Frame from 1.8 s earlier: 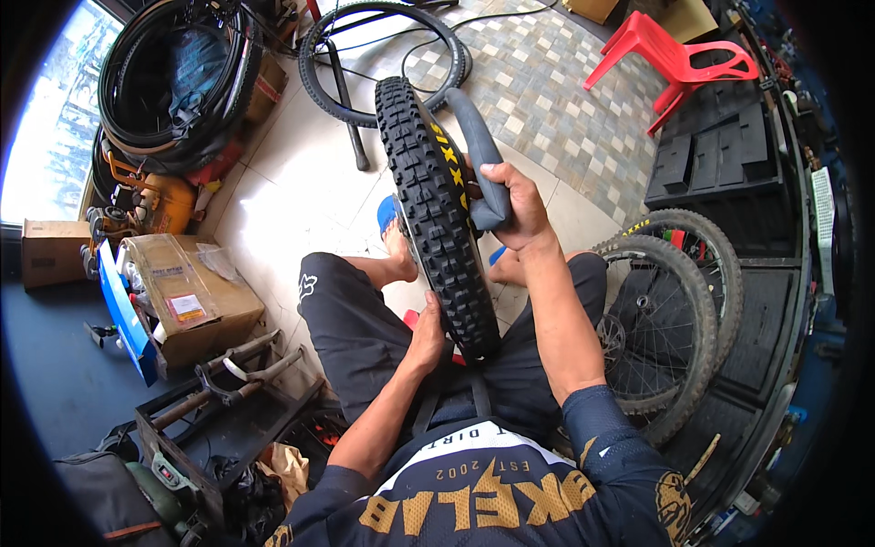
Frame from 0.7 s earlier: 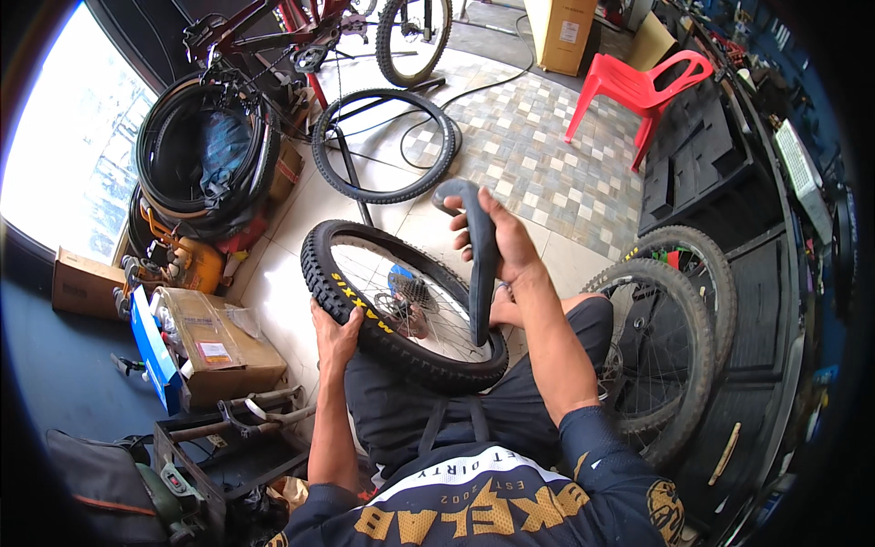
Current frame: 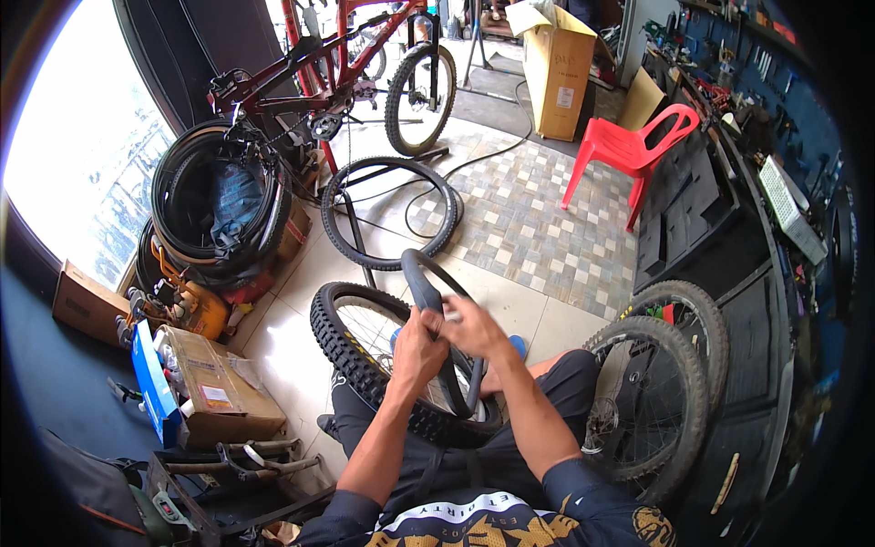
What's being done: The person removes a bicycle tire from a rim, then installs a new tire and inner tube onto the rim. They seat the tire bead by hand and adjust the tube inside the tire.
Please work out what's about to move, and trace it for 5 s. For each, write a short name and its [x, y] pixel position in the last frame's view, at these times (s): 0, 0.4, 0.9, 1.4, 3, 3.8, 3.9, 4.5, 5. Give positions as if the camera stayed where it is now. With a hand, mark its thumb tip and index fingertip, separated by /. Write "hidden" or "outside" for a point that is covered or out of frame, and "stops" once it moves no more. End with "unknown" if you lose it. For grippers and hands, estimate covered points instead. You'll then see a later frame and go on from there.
bicycle wheel with black Maxxis tire: [403, 364] [407, 363] [413, 364] [409, 369] [434, 317] [438, 323] [438, 326] [431, 337] [450, 366]
dark gray inner tube: [440, 317] [455, 325] [468, 330] [453, 338] [444, 290] [444, 302] [443, 304] [440, 315] [463, 350]
left hand: [447, 328]/[431, 313] [361, 329]/[324, 340] [343, 341]/[340, 344] [360, 356]/[343, 359] [425, 324]/[421, 314] [439, 338]/[430, 326] [436, 340]/[428, 328] [399, 347]/[398, 335] [402, 405]/[407, 395]
right hand: [427, 306]/[441, 301] [449, 307]/[446, 316] [458, 312]/[461, 314] [446, 333]/[447, 336] [450, 290]/[460, 291] [452, 312]/[468, 304] [451, 318]/[467, 303] [460, 328]/[483, 326] [472, 390]/[488, 366]

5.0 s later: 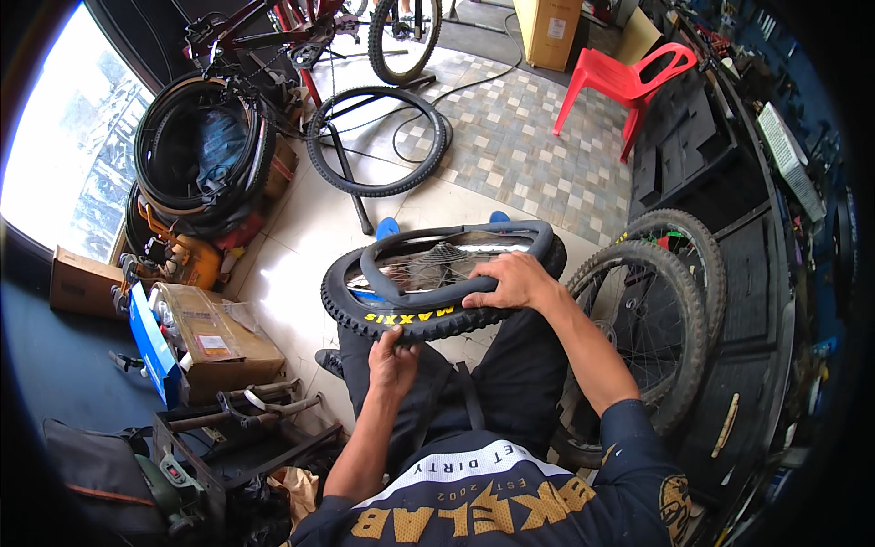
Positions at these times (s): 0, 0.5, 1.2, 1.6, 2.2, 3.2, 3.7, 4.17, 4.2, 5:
bicycle wheel with black Maxxis tire: [443, 280] [438, 265] [433, 258] [436, 254] [438, 254] [436, 241] [440, 265] [443, 251] [445, 249] [436, 269]
dark gray inner tube: [455, 264] [451, 248] [442, 238] [444, 232] [446, 231] [433, 219] [432, 225] [441, 232] [441, 232] [430, 262]
left hand: [396, 326]/[401, 316] [375, 284]/[359, 280] [380, 301]/[374, 288] [391, 294]/[383, 268] [393, 295]/[379, 270] [401, 280]/[385, 267] [409, 278]/[418, 274] [437, 360]/[443, 341] [444, 366]/[449, 348] [519, 325]/[509, 308]
right hand: [466, 304]/[482, 281] [458, 268]/[462, 260] [449, 266]/[459, 256] [449, 275]/[463, 267] [450, 269]/[475, 271] [447, 270]/[465, 273] [463, 275]/[494, 272] [479, 260]/[486, 258] stops

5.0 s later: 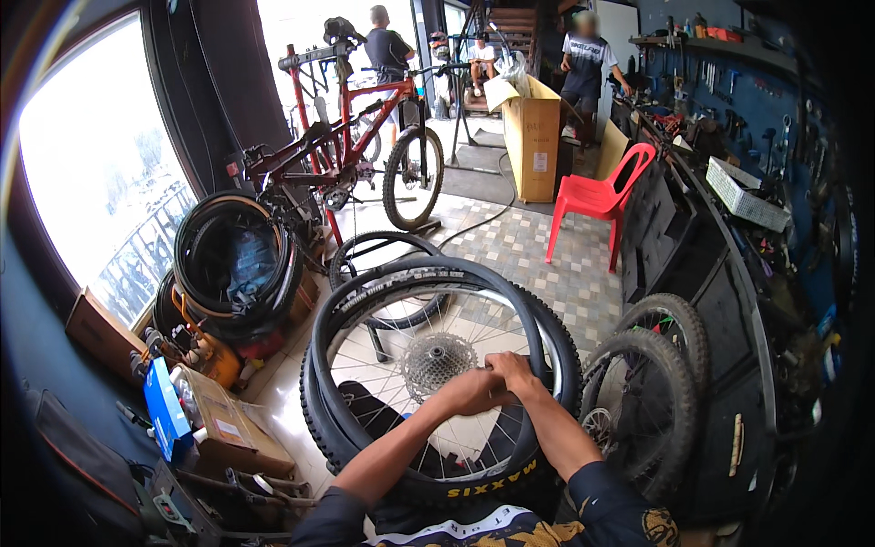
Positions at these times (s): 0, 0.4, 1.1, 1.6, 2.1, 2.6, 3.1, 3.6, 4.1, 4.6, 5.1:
bicycle wheel with black Maxxis tire: [440, 376] [450, 365] [471, 364] [466, 366] [451, 367] stops
dark gray inner tube: [431, 372] [431, 372] [461, 350] [454, 357] [438, 356] [458, 366] stops
left hand: [509, 407]/[500, 397] [491, 366]/[482, 364] [543, 395]/[540, 379] [543, 403]/[538, 387] [533, 402]/[527, 384] [560, 433]/[577, 422] [535, 430]/[533, 432] [409, 381]/[400, 385] [378, 472]/[386, 445] [377, 476]/[384, 458] [384, 481]/[385, 464]
right hand: [481, 371]/[488, 367] [502, 364]/[505, 345] [558, 328]/[579, 303] [565, 329]/[574, 316] [563, 336]/[565, 325] [580, 342]/[581, 337] [483, 309]/[495, 304] [420, 337]/[420, 340] [384, 373]/[387, 371] [390, 448]/[391, 437] [392, 471]/[384, 466]

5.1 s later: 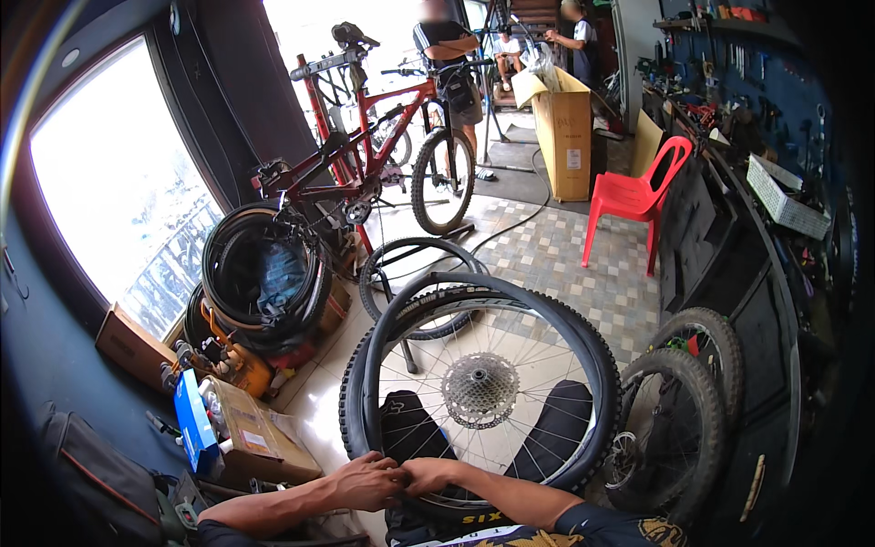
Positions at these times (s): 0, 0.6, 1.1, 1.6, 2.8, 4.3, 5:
left hand: [397, 505]/[399, 488] [401, 453]/[397, 444] [387, 349]/[370, 337] [379, 348]/[372, 345] [369, 344]/[362, 339] [371, 344]/[364, 338] [366, 338]/[363, 337]
right hand: [407, 494]/[401, 488] [412, 489]/[406, 484] [402, 461]/[397, 457] [403, 427]/[407, 414] [383, 369]/[383, 362] [534, 305]/[533, 281] [519, 311]/[526, 290]

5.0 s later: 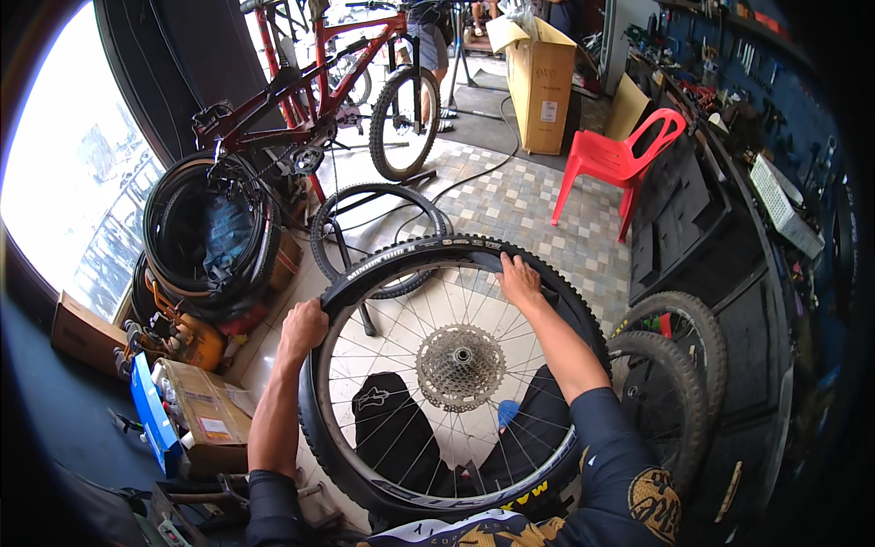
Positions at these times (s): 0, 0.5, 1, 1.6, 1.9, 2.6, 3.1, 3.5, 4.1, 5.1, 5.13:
left hand: [321, 314]/[317, 311] [320, 320]/[317, 314] [419, 313]/[410, 292] [564, 460]/[561, 423] [558, 455]/[552, 421] [556, 453]/[550, 424] [553, 451]/[566, 432] [546, 445]/[561, 424] [549, 443]/[561, 426] [557, 462]/[560, 440] [557, 461]/[558, 439]
right hand: [493, 278]/[502, 255] [549, 290]/[561, 277] [571, 292]/[571, 289] [570, 301]/[571, 293] [514, 312]/[519, 295] [546, 326]/[555, 319] [571, 362]/[578, 356] [557, 380]/[562, 374] [568, 379]/[572, 375] [587, 416]/[590, 402] [585, 415]/[587, 400]

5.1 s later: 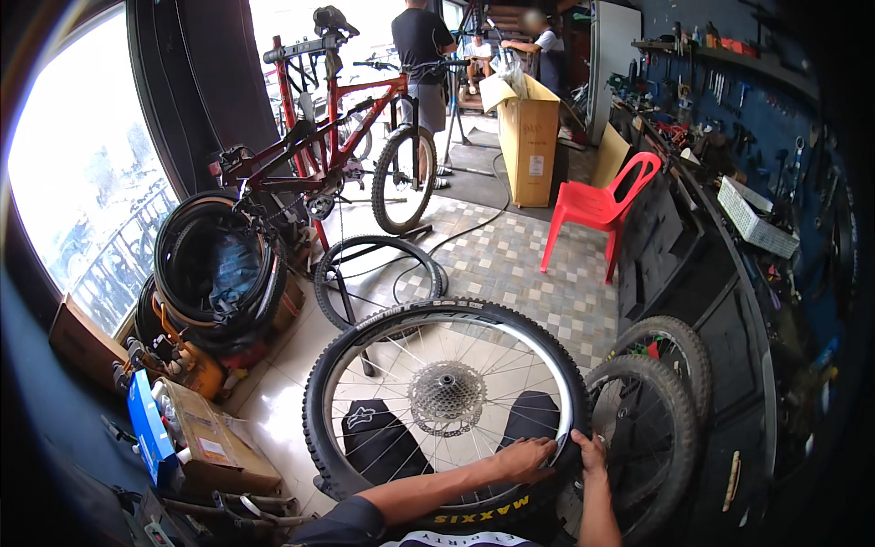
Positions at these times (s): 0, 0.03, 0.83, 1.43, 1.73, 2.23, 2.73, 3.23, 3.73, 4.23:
bicycle wheel with black Maxxis tire: [446, 402] [443, 397] [453, 395] [482, 397] [466, 395] [455, 392] [451, 396] [445, 398] [449, 399] [455, 399]
left hand: [549, 472]/[551, 452] [549, 471]/[549, 451] [560, 466]/[553, 448] [575, 478]/[568, 459] [566, 471]/[550, 457] [554, 474]/[533, 466] stops
right hand: [576, 430]/[579, 419] [574, 428]/[576, 417] [577, 423]/[603, 400] [575, 421]/[581, 412] [562, 413]/[566, 407] [567, 403]/[575, 393] [577, 422]/[580, 419] [575, 422]/[572, 420] [576, 423]/[576, 421] [582, 427]/[581, 427]

